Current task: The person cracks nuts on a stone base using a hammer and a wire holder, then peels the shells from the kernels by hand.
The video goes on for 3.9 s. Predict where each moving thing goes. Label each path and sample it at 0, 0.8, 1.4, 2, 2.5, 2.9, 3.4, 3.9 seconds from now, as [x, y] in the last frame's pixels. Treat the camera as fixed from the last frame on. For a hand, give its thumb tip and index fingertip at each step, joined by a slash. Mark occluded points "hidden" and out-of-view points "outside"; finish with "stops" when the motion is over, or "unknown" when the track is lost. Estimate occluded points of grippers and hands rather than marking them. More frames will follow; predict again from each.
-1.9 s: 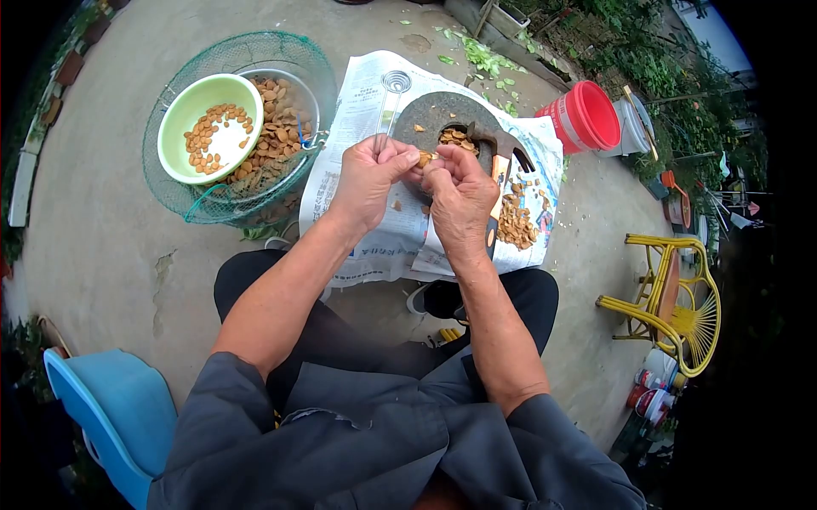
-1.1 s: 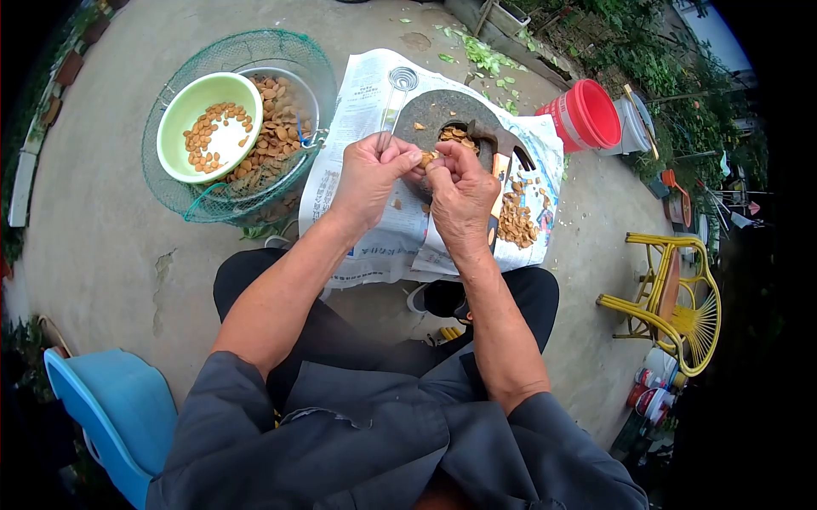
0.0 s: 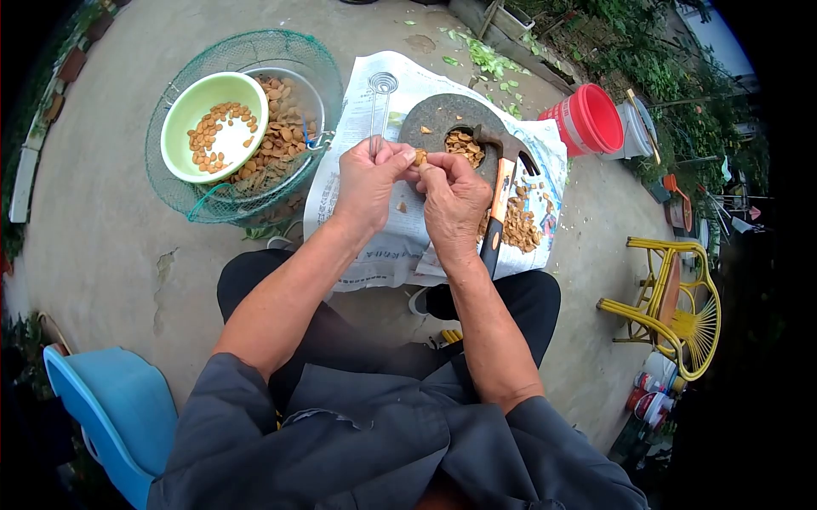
wire holder with spiral end: [379, 115] [394, 120] [391, 115] [402, 110] [404, 113] [392, 117] [401, 126] [397, 120]
cracked brown nut: [420, 157] [433, 163] [428, 163] [430, 163] [434, 166] [427, 168] [428, 179] [430, 179]
left hand: [411, 153]/[406, 152] [424, 162]/[404, 168] [421, 162]/[405, 166] [425, 165]/[418, 163] [429, 165]/[403, 169] [421, 163]/[400, 169] [429, 171]/[397, 177] [428, 167]/[394, 174]
right hand: [428, 164]/[428, 160] [441, 171]/[440, 176] [437, 167]/[439, 178] [437, 168]/[434, 176] [443, 168]/[446, 180] [443, 171]/[443, 181] [431, 184]/[437, 190] [441, 177]/[436, 187]

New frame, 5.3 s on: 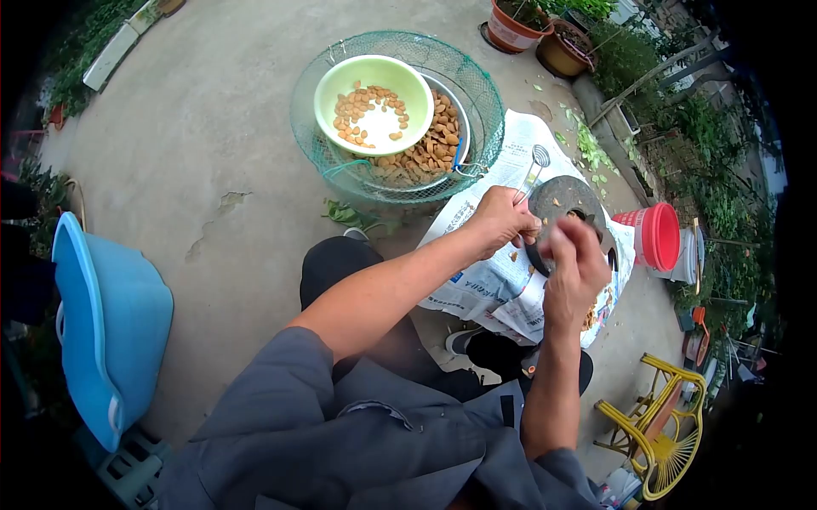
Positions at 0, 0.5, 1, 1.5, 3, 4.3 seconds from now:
wire holder with spiral end: [530, 178] [571, 190] [607, 202] [534, 193] [584, 232] [503, 303]
claw hammer with black and orange handle: [577, 291] [577, 291] [577, 291] [574, 302] [593, 344] [597, 336]
left hand: [540, 221]/[528, 222] [528, 232]/[521, 225] [601, 242]/[600, 232] [545, 223]/[533, 225] [578, 236]/[570, 256] [491, 322]/[482, 337]
right hand: [559, 232]/[558, 222] [574, 392]/[587, 385] [575, 393]/[585, 389] [556, 344]/[548, 335] [558, 384]/[560, 382] [566, 365]/[567, 364]

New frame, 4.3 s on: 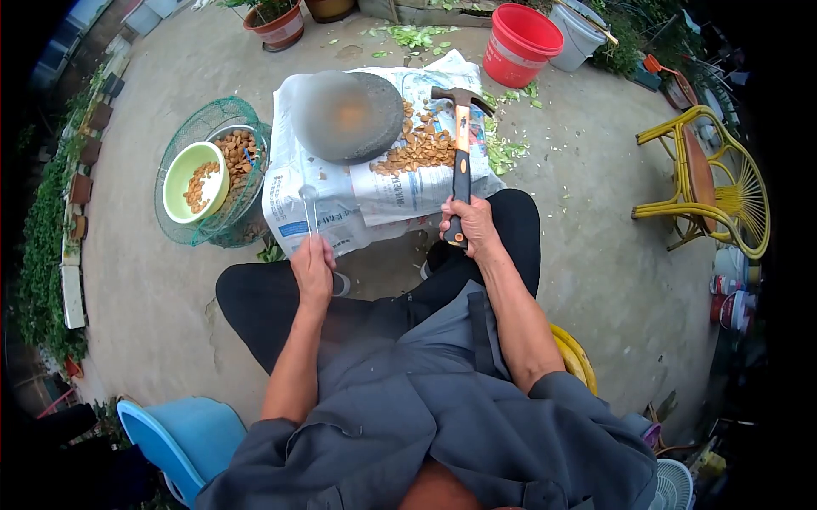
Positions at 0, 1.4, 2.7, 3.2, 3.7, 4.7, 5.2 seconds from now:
wire holder with spiral end: [311, 215] [311, 263] [358, 250] [437, 217] [444, 224] [372, 240] [365, 230]
claw hammer with black and orange handle: [462, 156] [443, 166] stops
left hand: [315, 235]/[327, 251] [313, 274]/[322, 290] [352, 291]/[355, 287] [179, 470]/[357, 486] outside/[525, 507] [188, 215]/[182, 211] [185, 213]/[182, 211]
right hand: [444, 206]/[449, 205] outside [344, 283]/[338, 279] [421, 239]/[415, 245] [430, 245]/[427, 255] [369, 268]/[368, 274] [358, 256]/[363, 262]

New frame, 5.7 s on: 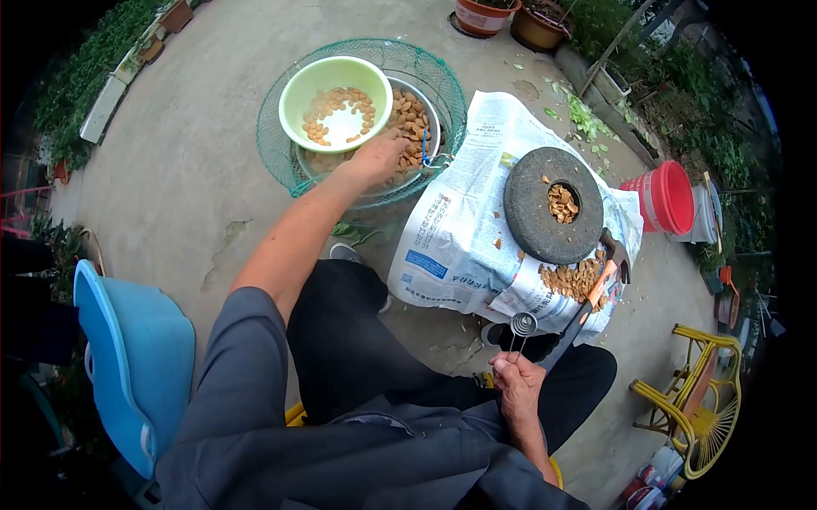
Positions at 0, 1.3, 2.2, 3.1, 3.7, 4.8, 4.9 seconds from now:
wire holder with spiral end: [518, 342] [526, 357] [568, 352] hidden hidden hidden hidden
handful of unshelled nuts: hidden [402, 139] [532, 255] [479, 411] [468, 417] [472, 394] [474, 387]
left hand: [398, 161]/[408, 145] [408, 117]/[408, 118] [545, 227]/[543, 233] [492, 390]/[497, 394] [482, 391]/[487, 400] [485, 362]/[489, 373] [483, 361]/[487, 369]
right hand: [501, 360]/[495, 363] [508, 376]/[500, 376] [545, 370]/[544, 363] unknown

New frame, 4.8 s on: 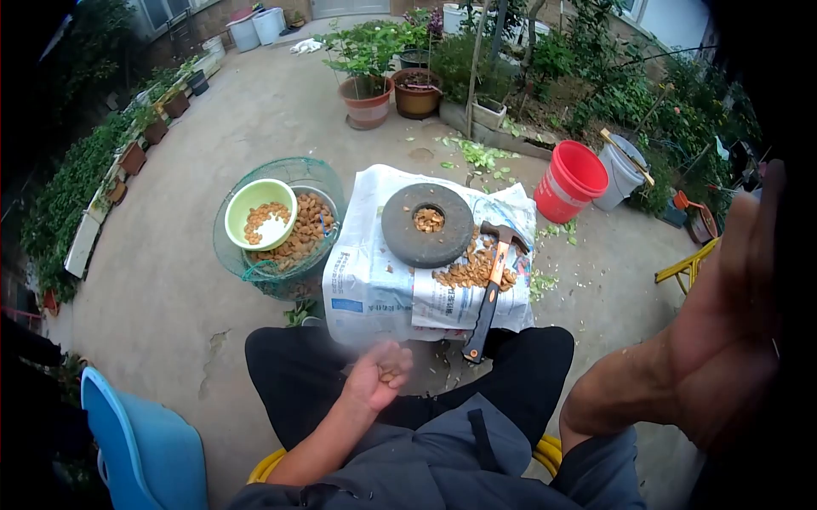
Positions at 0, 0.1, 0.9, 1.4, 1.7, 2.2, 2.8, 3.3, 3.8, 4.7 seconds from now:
wire holder with spiral end: hidden hidden [464, 317] [467, 299] [465, 288] [407, 183] [433, 200] [471, 241] [444, 232] [401, 180]
handful of unshelled nuts: [388, 371] [388, 365] [390, 260] [375, 242] [368, 233] [357, 220] [360, 211] [388, 215] [373, 199] [372, 217]
left hand: [387, 342]/[394, 350] [384, 341]/[391, 347] [390, 239]/[398, 245] [441, 242]/[437, 236] [433, 227]/[429, 224] [352, 195]/[361, 202] [351, 195]/[365, 193] [382, 194]/[395, 199] [365, 184]/[377, 188] [361, 204]/[372, 205]

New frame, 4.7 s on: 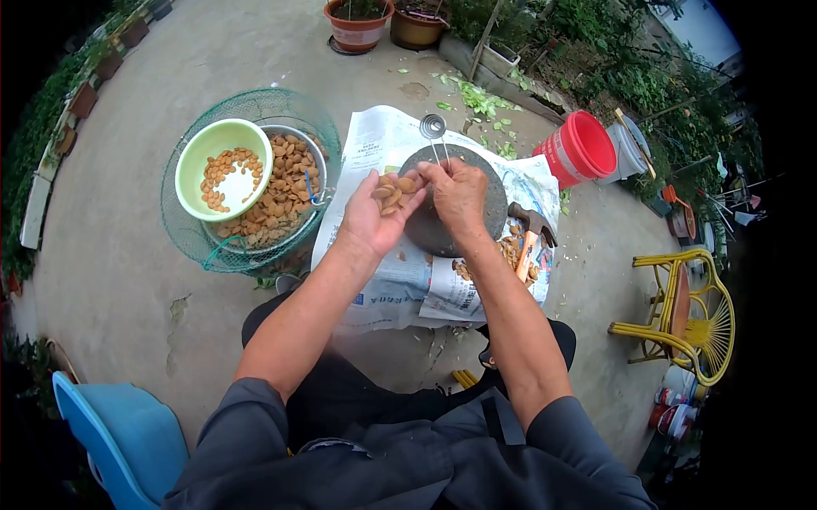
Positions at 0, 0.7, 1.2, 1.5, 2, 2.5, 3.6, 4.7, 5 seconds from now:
wire holder with spiral end: [438, 147] [437, 135] [416, 154] [461, 130] [459, 130] [420, 156] [411, 163] [434, 155] [417, 171]
handful of unshelled nuts: [392, 193] [391, 193] [391, 196] [385, 197] [397, 197] [404, 204] [397, 207] [397, 195] [398, 210]
whole brown nut: hidden hidden hidden hidden hidden [412, 180] [435, 162] stops
left hand: [375, 172]/[393, 176] [372, 171]/[389, 179] [375, 170]/[392, 177] [371, 171]/[389, 178] [391, 173]/[414, 174] [401, 176]/[420, 170] [389, 173]/[418, 173] [398, 188]/[401, 172] [404, 194]/[415, 179]
right hand: [422, 166]/[432, 175] [427, 156]/[431, 154] [412, 182]/[417, 181] [449, 154]/[455, 160] [455, 151]/[458, 153] [414, 181]/[411, 183] [413, 188]/[414, 186] [427, 178]/[432, 172] [412, 197]/[413, 190]

